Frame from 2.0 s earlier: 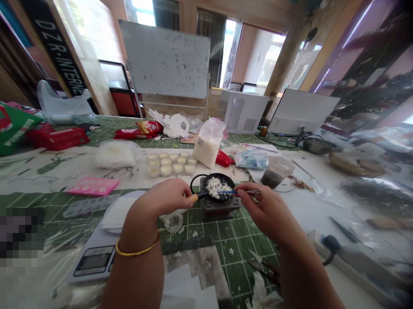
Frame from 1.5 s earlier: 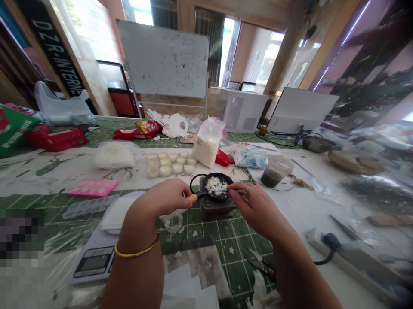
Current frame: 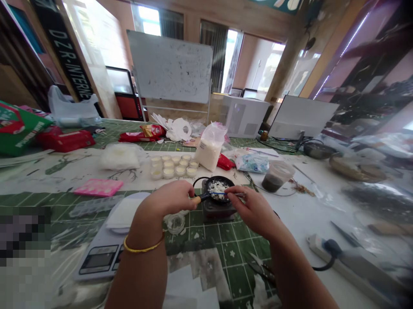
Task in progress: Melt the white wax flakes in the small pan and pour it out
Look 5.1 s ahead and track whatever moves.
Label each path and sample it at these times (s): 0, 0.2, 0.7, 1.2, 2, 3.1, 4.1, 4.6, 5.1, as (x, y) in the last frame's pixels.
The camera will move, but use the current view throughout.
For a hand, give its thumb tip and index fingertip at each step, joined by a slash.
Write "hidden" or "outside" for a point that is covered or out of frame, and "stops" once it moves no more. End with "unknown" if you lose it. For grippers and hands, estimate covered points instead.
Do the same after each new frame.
blue-tipped stirring tool: (229, 194) (239, 190) (246, 189) (244, 186) (250, 190) (235, 193) (232, 188) (229, 185) (242, 188)
right hand: (233, 193)/(227, 192) (239, 191)/(233, 190) (249, 188)/(244, 189) (245, 186)/(239, 185) (248, 189)/(243, 190) (236, 195)/(230, 193) (233, 188)/(227, 186) (233, 188)/(227, 183) (242, 188)/(236, 187)

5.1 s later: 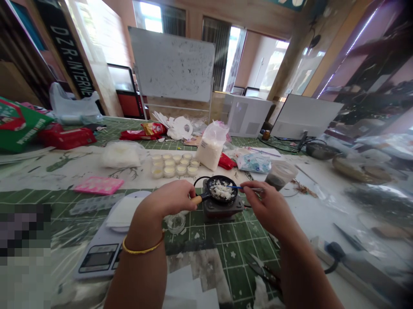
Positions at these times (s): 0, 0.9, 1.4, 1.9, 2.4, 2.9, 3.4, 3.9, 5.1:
blue-tipped stirring tool: (244, 188) (245, 188) (241, 190) (242, 191) (246, 195) (245, 192) (237, 194) (228, 196) (234, 189)
right hand: (244, 188)/(238, 187) (247, 187)/(241, 186) (245, 189)/(239, 188) (245, 190)/(240, 190) (245, 193)/(239, 193) (246, 192)/(241, 192) (240, 193)/(234, 193) (233, 196)/(226, 193) (237, 191)/(231, 188)

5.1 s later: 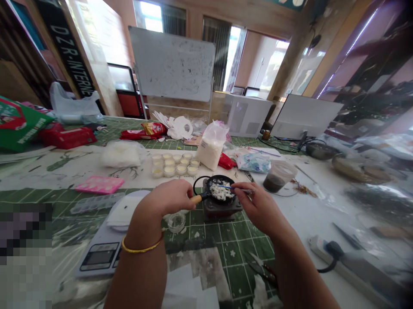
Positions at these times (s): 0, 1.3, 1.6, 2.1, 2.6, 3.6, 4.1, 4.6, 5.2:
blue-tipped stirring tool: (234, 189) (231, 187) (238, 187) (240, 194) (246, 193) (233, 187) (239, 191) (245, 192) (247, 192)
right hand: (237, 190)/(231, 188) (233, 188)/(227, 185) (242, 187)/(237, 185) (241, 192)/(235, 191) (244, 191)/(238, 193) (237, 187)/(231, 184) (240, 190)/(233, 188) (242, 191)/(237, 190) (245, 188)/(242, 193)

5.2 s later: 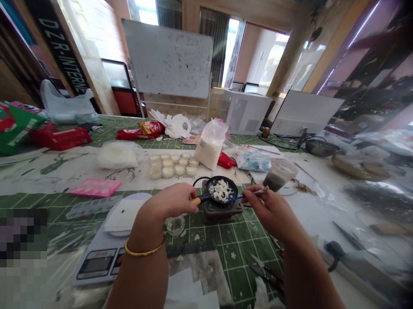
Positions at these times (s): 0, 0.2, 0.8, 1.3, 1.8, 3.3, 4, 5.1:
blue-tipped stirring tool: (247, 195) (244, 187) (243, 184) (242, 191) (249, 197) (246, 192) (236, 197) (247, 196)
right hand: (245, 191)/(242, 195) (244, 187)/(240, 188) (242, 185)/(236, 182) (241, 192)/(235, 187) (247, 197)/(242, 192) (244, 194)/(238, 189) (241, 201)/(233, 196) (249, 195)/(244, 193)

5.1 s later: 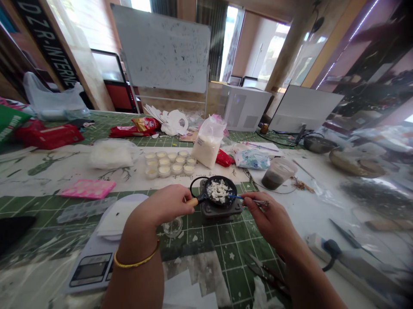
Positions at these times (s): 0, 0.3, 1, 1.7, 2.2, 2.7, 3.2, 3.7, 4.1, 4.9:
blue-tipped stirring tool: (247, 199) (247, 199) (242, 185) (232, 194) (245, 193) (243, 194) (229, 192) (244, 195) (244, 196) (241, 201)
right hand: (249, 199)/(243, 196) (249, 199)/(242, 194) (242, 183)/(238, 181) (236, 194)/(230, 192) (244, 196)/(238, 193) (242, 195)/(236, 190) (234, 198)/(227, 191) (243, 196)/(237, 193) (248, 200)/(240, 197) (245, 201)/(238, 198)

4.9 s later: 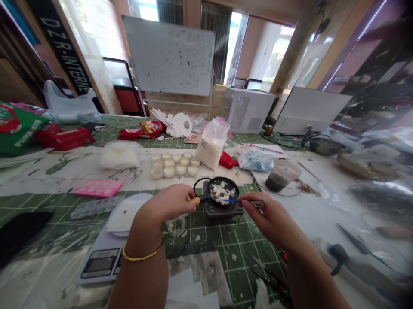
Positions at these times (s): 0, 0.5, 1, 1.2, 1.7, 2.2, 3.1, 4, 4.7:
blue-tipped stirring tool: (243, 202) (251, 192) (240, 189) (245, 197) (230, 196) (242, 200) (241, 201) (240, 194) (253, 191)
right hand: (247, 201)/(240, 198) (251, 193)/(245, 191) (243, 194)/(236, 187) (244, 200)/(236, 195) (237, 200)/(229, 194) (245, 203)/(237, 199) (246, 202)/(237, 198) (242, 199)/(234, 192) (250, 194)/(243, 190)

